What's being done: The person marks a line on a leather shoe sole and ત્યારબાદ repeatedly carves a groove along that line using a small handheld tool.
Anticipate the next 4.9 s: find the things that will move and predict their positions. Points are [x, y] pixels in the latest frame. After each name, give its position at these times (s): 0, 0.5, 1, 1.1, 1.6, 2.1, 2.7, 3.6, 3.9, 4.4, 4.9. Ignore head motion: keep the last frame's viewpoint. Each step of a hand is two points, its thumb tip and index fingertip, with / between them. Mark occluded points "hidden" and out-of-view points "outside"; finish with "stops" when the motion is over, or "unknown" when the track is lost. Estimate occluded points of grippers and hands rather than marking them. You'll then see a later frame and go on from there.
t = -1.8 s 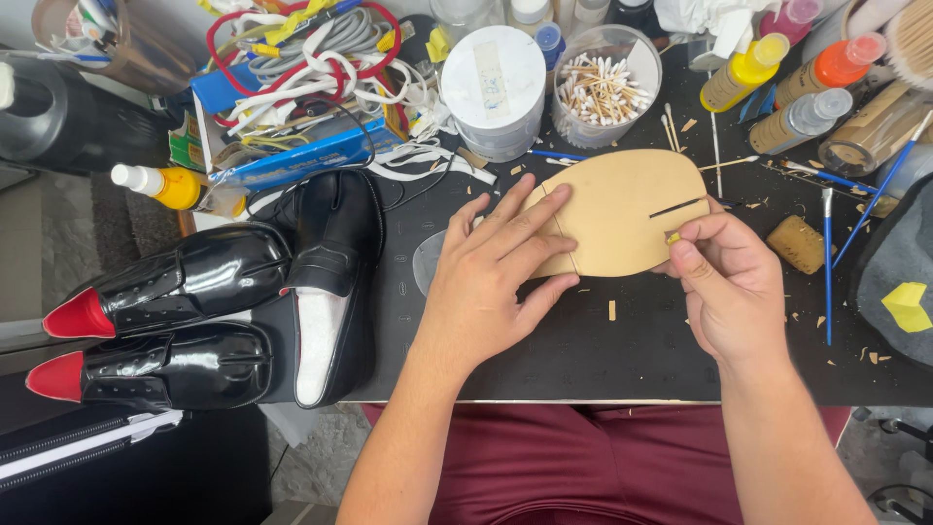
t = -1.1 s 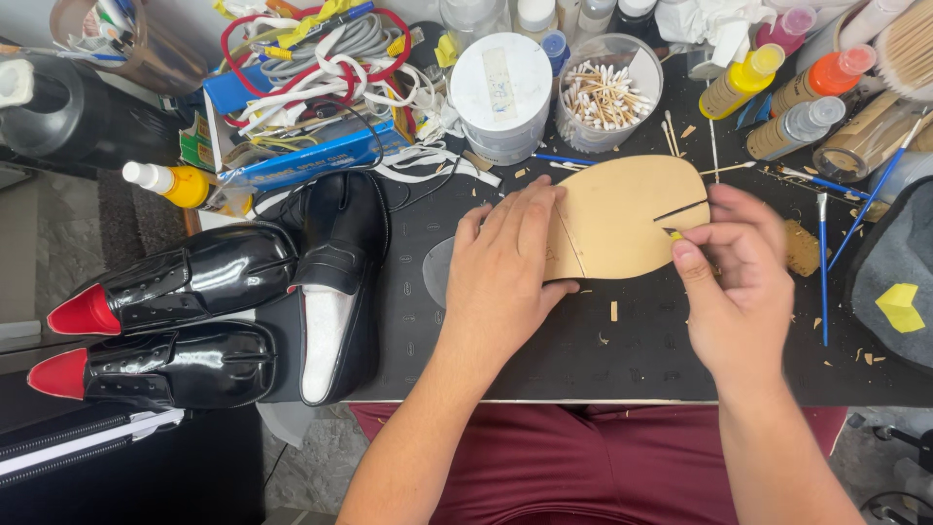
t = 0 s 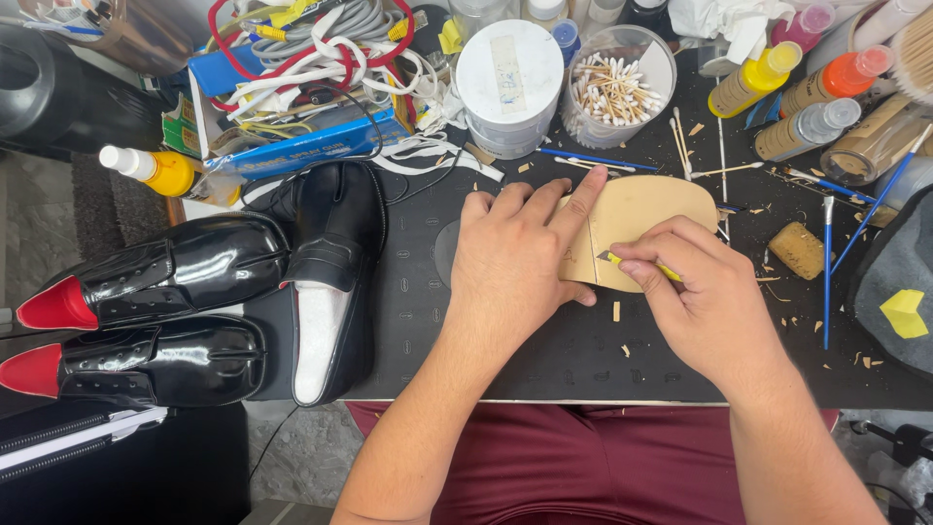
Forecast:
small yellow craft knife: [615, 260] [613, 266] [612, 270] [611, 269] [620, 271] [612, 262] [609, 265] [610, 278] [616, 282] [615, 265] [616, 266]
left hand: [586, 308]/[598, 159] [587, 306]/[604, 164] [582, 304]/[599, 168] [581, 303]/[598, 168] [582, 301]/[606, 165] [577, 301]/[607, 168] [578, 302]/[612, 169] [576, 305]/[609, 169] [578, 301]/[612, 169] stops
right hand: [632, 265]/[620, 251] [621, 284]/[625, 275] [624, 292]/[615, 276] [626, 294]/[615, 278] [636, 282]/[632, 277] [632, 273]/[634, 271] [626, 285]/[616, 277] [625, 298]/[615, 287] [632, 294]/[629, 285] [626, 277]/[624, 257] [628, 276]/[618, 256]

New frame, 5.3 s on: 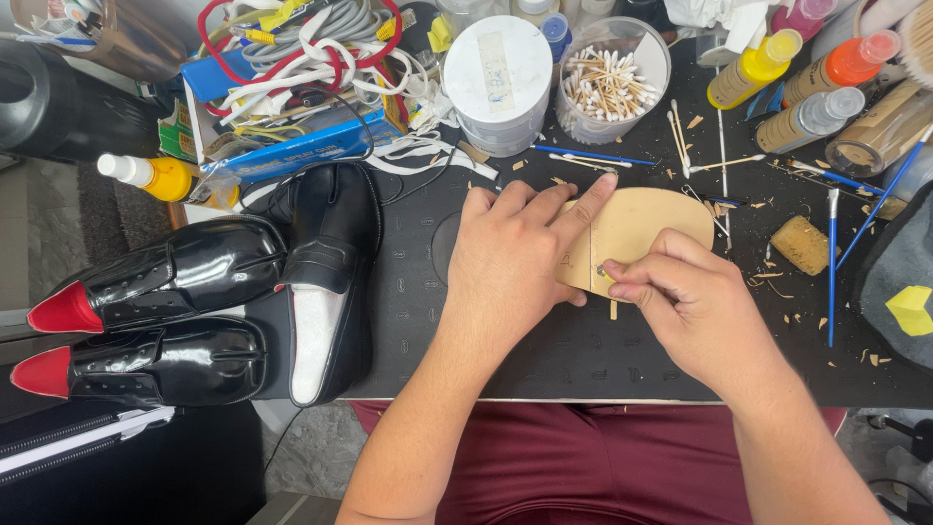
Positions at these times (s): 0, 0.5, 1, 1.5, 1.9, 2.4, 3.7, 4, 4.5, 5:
black split-toe shoe with tan leather sole: [599, 242] [598, 245] [599, 243] [601, 243] [609, 233] [587, 240] [582, 217] stops
small yellow craft knife: [606, 273] [607, 281] [609, 287] [607, 279] [607, 285] [674, 242] [634, 272] [620, 266] [614, 272] [610, 266]
left hand: [573, 302]/[611, 170] [572, 307]/[612, 173] [578, 303]/[609, 172] [578, 301]/[614, 175] [571, 305]/[598, 249] [585, 295]/[587, 272] [592, 282]/[544, 152] [591, 280]/[535, 155] stops
right hand: [618, 289]/[613, 274] [623, 304]/[617, 296] [623, 299]/[616, 282] [618, 297]/[617, 277] [623, 287]/[624, 280] [673, 251]/[681, 249] [642, 283]/[650, 272] [624, 285]/[627, 268] [623, 289]/[623, 277] [617, 282]/[613, 279]

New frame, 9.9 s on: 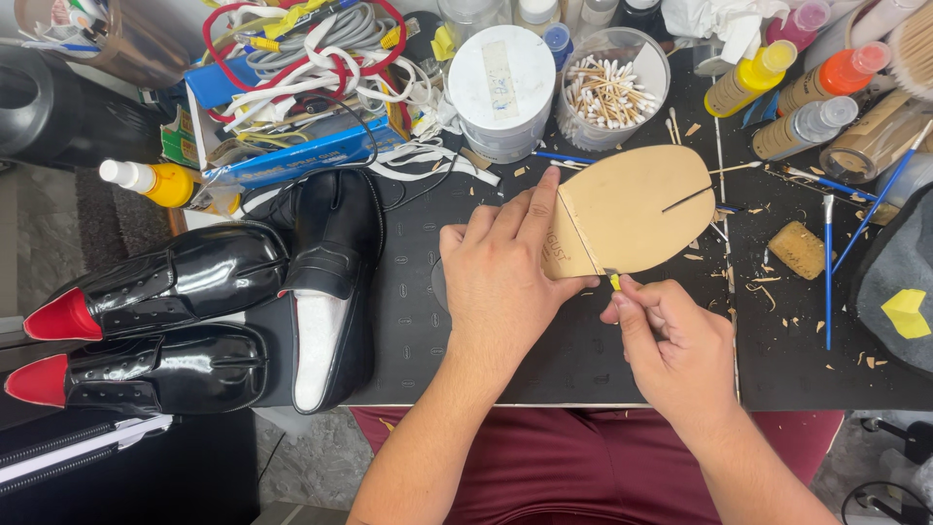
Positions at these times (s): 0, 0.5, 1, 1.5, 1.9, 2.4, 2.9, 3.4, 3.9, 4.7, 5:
small yellow craft knife: [615, 281] [608, 274] [611, 272] [612, 276] [610, 272] [609, 273] [605, 270] [606, 275] [611, 277] [707, 258] [696, 268]
left hand: [587, 290]/[549, 165] [589, 288]/[547, 168] [590, 285]/[550, 165] [588, 290]/[548, 165] [588, 289]/[547, 167] [590, 290]/[548, 168] [588, 286]/[549, 167] [588, 289]/[549, 170] [589, 288]/[553, 168] [606, 297]/[548, 171] [580, 265]/[558, 167]
right hand: [623, 299]/[621, 298] [613, 290]/[609, 294] [616, 290]/[613, 285] [620, 293]/[616, 288] [616, 292]/[615, 289] [618, 293]/[616, 293] [611, 288]/[611, 297] [613, 292]/[611, 299] [617, 294]/[613, 296] [714, 263]/[717, 254] [707, 270]/[711, 263]

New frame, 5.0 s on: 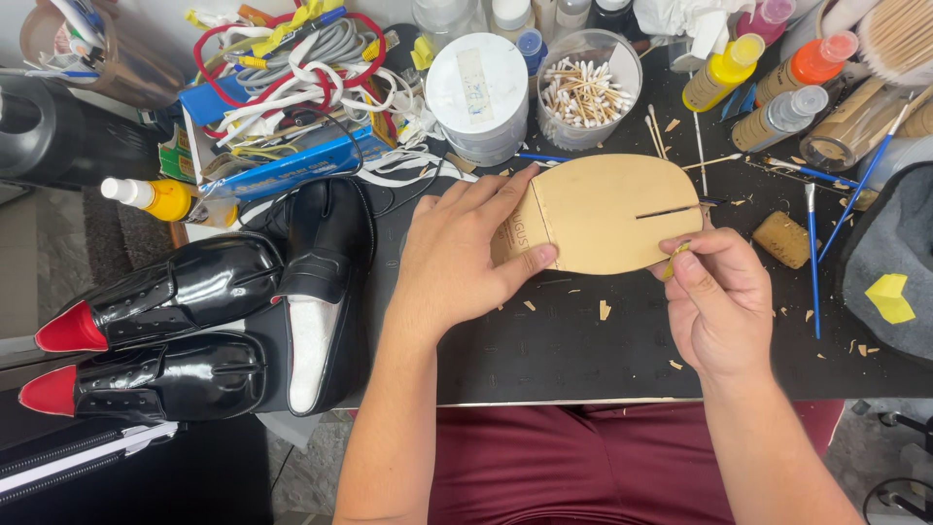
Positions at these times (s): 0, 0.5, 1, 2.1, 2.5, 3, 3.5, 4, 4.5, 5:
black split-toe shoe with tan leather sole: [563, 222] [567, 219] [563, 211] [553, 209] [554, 209] [556, 209] [554, 210] [557, 211] [565, 241] [576, 271]
small yellow craft knife: [675, 258] [677, 255] [670, 218] [591, 263] [588, 259] [590, 264] [589, 262] [587, 263] [637, 285] [602, 225]
left hand: [556, 258]/[532, 162] [564, 259]/[529, 161] [571, 264]/[513, 154] [555, 271]/[510, 155] [556, 270]/[511, 155] [555, 271]/[513, 155] [557, 270]/[513, 155] [555, 272]/[516, 155] [548, 299]/[533, 177] [544, 312]/[556, 207]
right hand: [686, 260]/[689, 252] [686, 256]/[689, 250] [678, 226]/[680, 215] [592, 274]/[588, 272] [589, 272]/[575, 267] [589, 278]/[575, 268] [589, 274]/[577, 265] [592, 277]/[573, 271] [640, 297]/[629, 281] [620, 233]/[612, 216]

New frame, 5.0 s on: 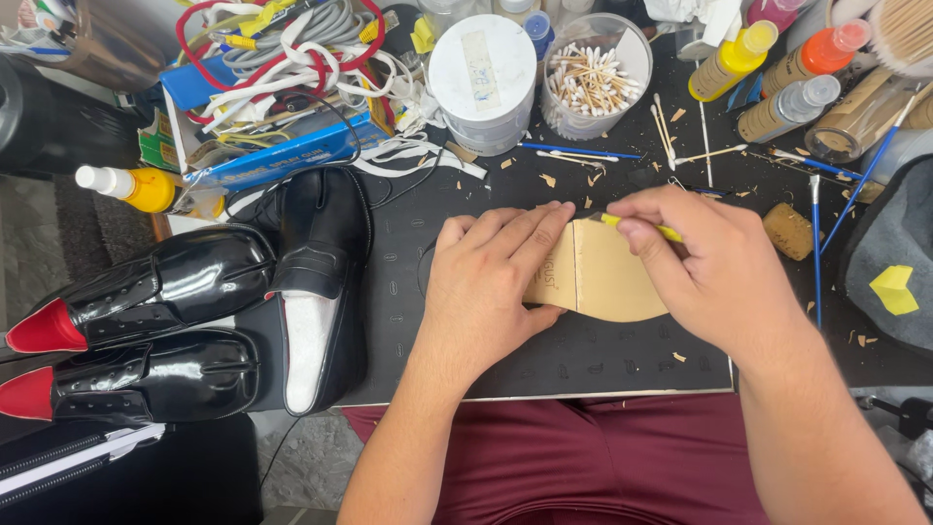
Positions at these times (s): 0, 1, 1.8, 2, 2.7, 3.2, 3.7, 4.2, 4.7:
black split-toe shoe with tan leather sole: [588, 268] [602, 270] [611, 263] stops
small yellow craft knife: [614, 220] [647, 207] [637, 234] [638, 233] [640, 230] [630, 229] [621, 226] [620, 230] [640, 233]
left hand: [553, 310]/[568, 202] [583, 235]/[567, 213] [600, 299]/[583, 201] [600, 304]/[586, 203] [598, 301]/[589, 201] [595, 301]/[588, 201] [590, 306]/[589, 203] [586, 312]/[585, 202] [591, 303]/[589, 200]
right hand: [632, 229]/[624, 211] [652, 208]/[657, 202] [646, 243]/[643, 223] [646, 241]/[644, 219] [648, 238]/[643, 218] [634, 241]/[635, 226] [627, 250]/[632, 243] [627, 254]/[626, 244] [641, 248]/[648, 232]

